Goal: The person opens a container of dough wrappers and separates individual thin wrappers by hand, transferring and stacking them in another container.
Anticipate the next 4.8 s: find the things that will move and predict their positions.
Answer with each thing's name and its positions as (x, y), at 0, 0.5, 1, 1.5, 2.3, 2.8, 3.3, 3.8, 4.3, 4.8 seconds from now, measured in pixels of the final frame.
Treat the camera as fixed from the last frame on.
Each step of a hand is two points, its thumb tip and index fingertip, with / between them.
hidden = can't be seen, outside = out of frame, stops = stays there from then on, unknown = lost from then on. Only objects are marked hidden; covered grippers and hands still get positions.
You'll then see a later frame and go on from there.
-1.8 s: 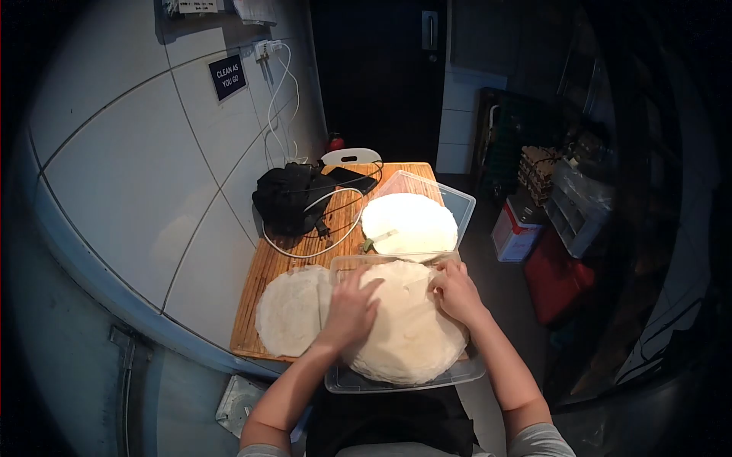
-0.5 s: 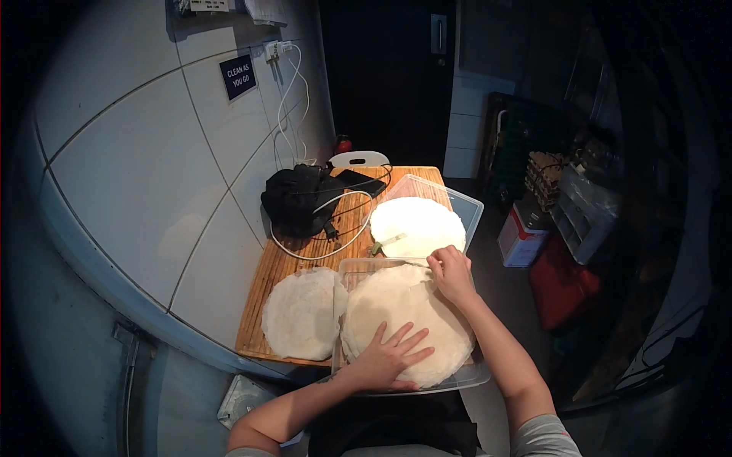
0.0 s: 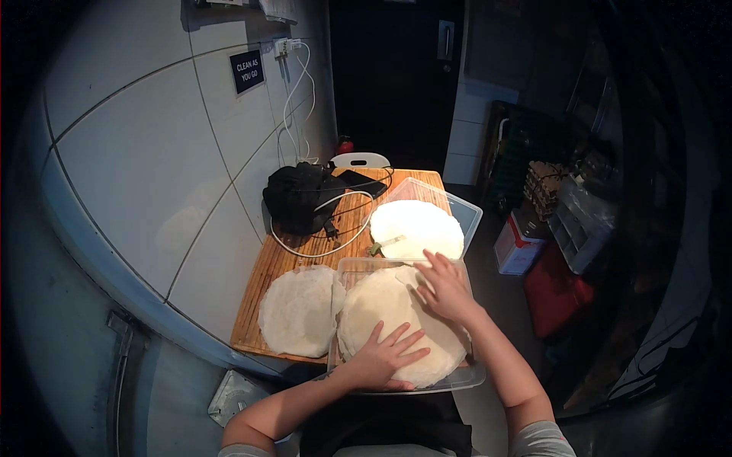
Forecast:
thin round dough wrapper: (299, 311) (299, 311) (299, 311) (299, 311) (299, 311) (299, 311) (299, 311) (299, 311) (299, 311) (294, 295)
left hand: (412, 388)/(427, 350) (404, 356)/(408, 312) (409, 244)/(408, 241) (405, 244)/(405, 242) (404, 243)/(405, 240) (404, 242)/(405, 239) (405, 241)/(406, 238) (405, 242)/(406, 237) (338, 315)/(318, 282) (313, 292)/(313, 298)
right hand: (420, 291)/(418, 264) (397, 292)/(407, 269) (393, 257)/(401, 249) (393, 252)/(400, 250) (395, 251)/(400, 251) (396, 249)/(401, 249) (396, 248)/(401, 249) (396, 250)/(401, 248) (394, 362)/(397, 325) (394, 359)/(397, 327)

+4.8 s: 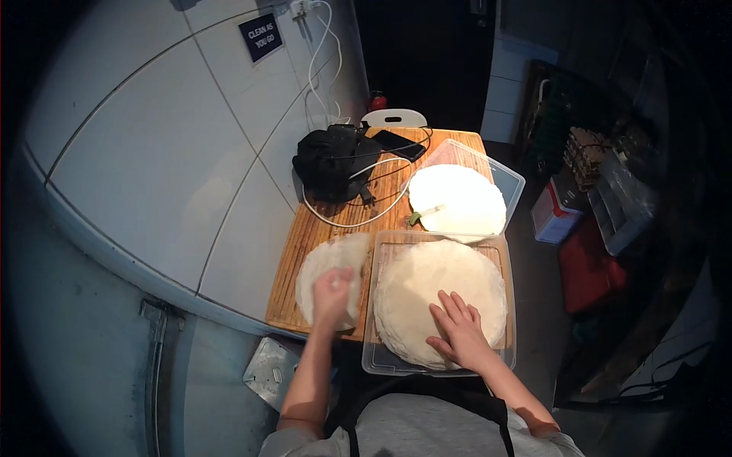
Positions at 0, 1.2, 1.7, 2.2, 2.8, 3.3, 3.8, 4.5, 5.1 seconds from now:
thin round dough wrapper: (329, 272) (427, 286) (442, 277) (436, 272) (438, 272) (435, 273) (432, 280) (426, 278) (422, 281)
left hand: (349, 270)/(350, 275) (454, 324)/(454, 307) (380, 260)/(375, 239) (471, 323)/(474, 298) (469, 308)/(472, 293) (469, 299)/(468, 293) (463, 302)/(465, 305) (456, 284)/(461, 287) (455, 287)/(459, 292)
right hand: (430, 341)/(435, 308) (465, 331)/(463, 311) (490, 299)/(494, 279) (479, 314)/(477, 300) (477, 298)/(475, 300) (470, 307)/(467, 300) (474, 304)/(473, 299) (464, 309)/(467, 301) (461, 305)/(466, 292)

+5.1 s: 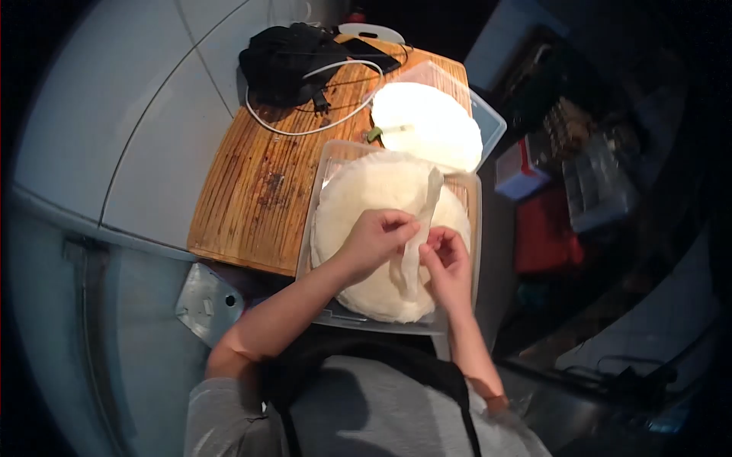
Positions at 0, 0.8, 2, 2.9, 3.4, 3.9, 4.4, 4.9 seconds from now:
thin round dough wrapper: (377, 211) (401, 214) (390, 217) (372, 218) (367, 218) (365, 215) (369, 223) (374, 236)
left hand: (418, 226)/(421, 232) (438, 288)/(457, 266) (406, 280)/(407, 273) (387, 261)/(393, 262) (384, 263)/(385, 269) (365, 236)/(368, 238) (393, 243)/(388, 235) (354, 218)/(353, 222)
right hand: (420, 248)/(429, 233) (458, 203)/(448, 188) (420, 266)/(418, 230) (395, 267)/(396, 254) (401, 255)/(395, 258) (413, 254)/(405, 258) (407, 266)/(409, 259) (430, 261)/(428, 227)

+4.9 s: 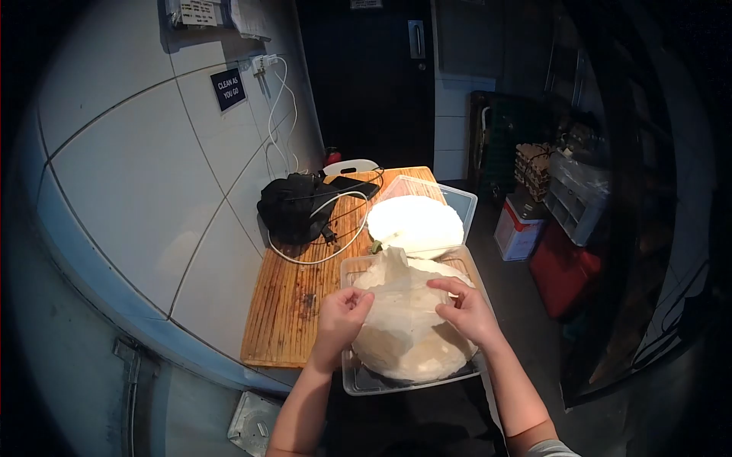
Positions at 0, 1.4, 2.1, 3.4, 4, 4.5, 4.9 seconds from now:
thin round dough wrapper: (391, 306) (398, 302) (394, 295) (347, 272) (372, 317) (371, 322) (366, 324)
thin round dough wrapper: (428, 311) (436, 305) (441, 294) (458, 269) (442, 314) (440, 322) (440, 322)
left hand: (372, 296)/(373, 301) (401, 269)/(402, 271) (375, 272)/(380, 278) (288, 253)/(296, 268) (362, 278)/(353, 256) (372, 287)/(364, 279) (365, 285)/(360, 277)
right hand: (441, 310)/(429, 286) (431, 271)/(430, 259) (438, 253)/(432, 257) (512, 232)/(512, 252) (455, 277)/(459, 256) (421, 292)/(421, 282) (423, 291)/(426, 285)

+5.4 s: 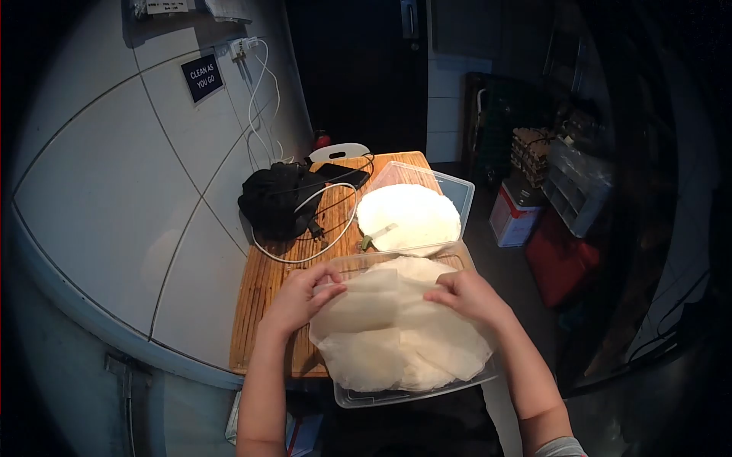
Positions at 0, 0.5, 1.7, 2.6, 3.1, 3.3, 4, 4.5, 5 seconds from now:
thin round dough wrapper: (358, 326) (337, 308) (271, 347) (395, 298) (409, 322) (406, 321) (415, 326) stops
thin round dough wrapper: (441, 322) (458, 300) (406, 320) (439, 321) hidden hidden hidden hidden hidden
stack of white dough wrappers with a leaf strip: (408, 218) (408, 218) (408, 218) (408, 218) (408, 218) (408, 218) (408, 213) (394, 213) (392, 184)
left hand: (343, 290)/(333, 284) (276, 278)/(270, 279) (240, 314)/(239, 293) (424, 257)/(432, 210) (374, 311)/(379, 283) (367, 305)/(372, 273) (429, 262)/(421, 235) (428, 262)/(420, 237) (421, 243)/(397, 209)
right hand: (428, 298)/(443, 295) (487, 265)/(493, 277) (440, 309)/(439, 280) (460, 350)/(452, 315) (465, 316)/(462, 291) (462, 323)/(459, 294) (428, 228)/(446, 204) (425, 217)/(436, 208) (418, 180)/(425, 166)

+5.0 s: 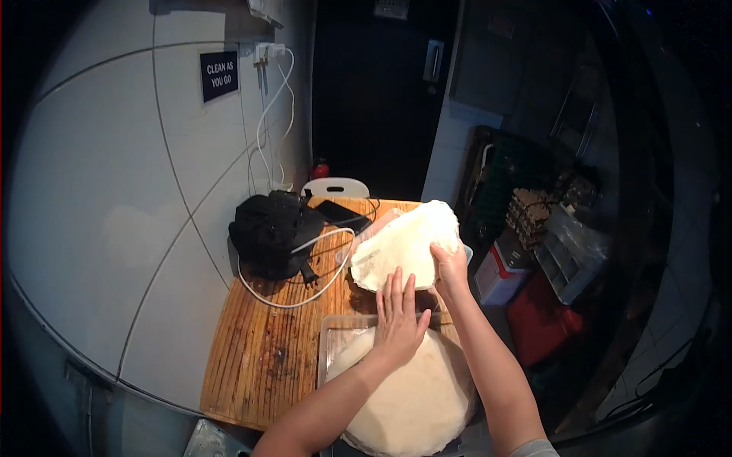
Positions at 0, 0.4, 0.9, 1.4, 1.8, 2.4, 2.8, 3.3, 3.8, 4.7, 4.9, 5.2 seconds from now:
stack of white dough wrappers with a leaf strip: (406, 247) (440, 296) (554, 423) (520, 435) (534, 433) (539, 424) (533, 422) (522, 419) (500, 430) (507, 442) (501, 423) (513, 392)
thin round dough wrapper: hidden hidden hidden hidden hidden hidden hidden hidden (405, 383) (397, 382) (366, 350) (317, 323)
left hand: (428, 314)/(409, 276) (346, 272)/(389, 260) (481, 402)/(478, 369) (422, 447)/(434, 416) (437, 447)/(444, 417) (432, 436)/(433, 428) (427, 419)/(424, 417) (429, 426)/(433, 415) (390, 374)/(383, 369) (405, 349)/(394, 344) (340, 321)/(329, 324) (259, 306)/(260, 302)
right hand: (431, 244)/(439, 229) (481, 286)/(485, 267) (454, 420)/(434, 375) (459, 432)/(445, 413) (447, 441)/(441, 416) (454, 425)/(444, 406) (437, 430)/(447, 401) (444, 419)/(453, 400) (443, 417)/(447, 392) (456, 389)/(451, 368) (474, 384)/(473, 360) (510, 372)/(513, 345)

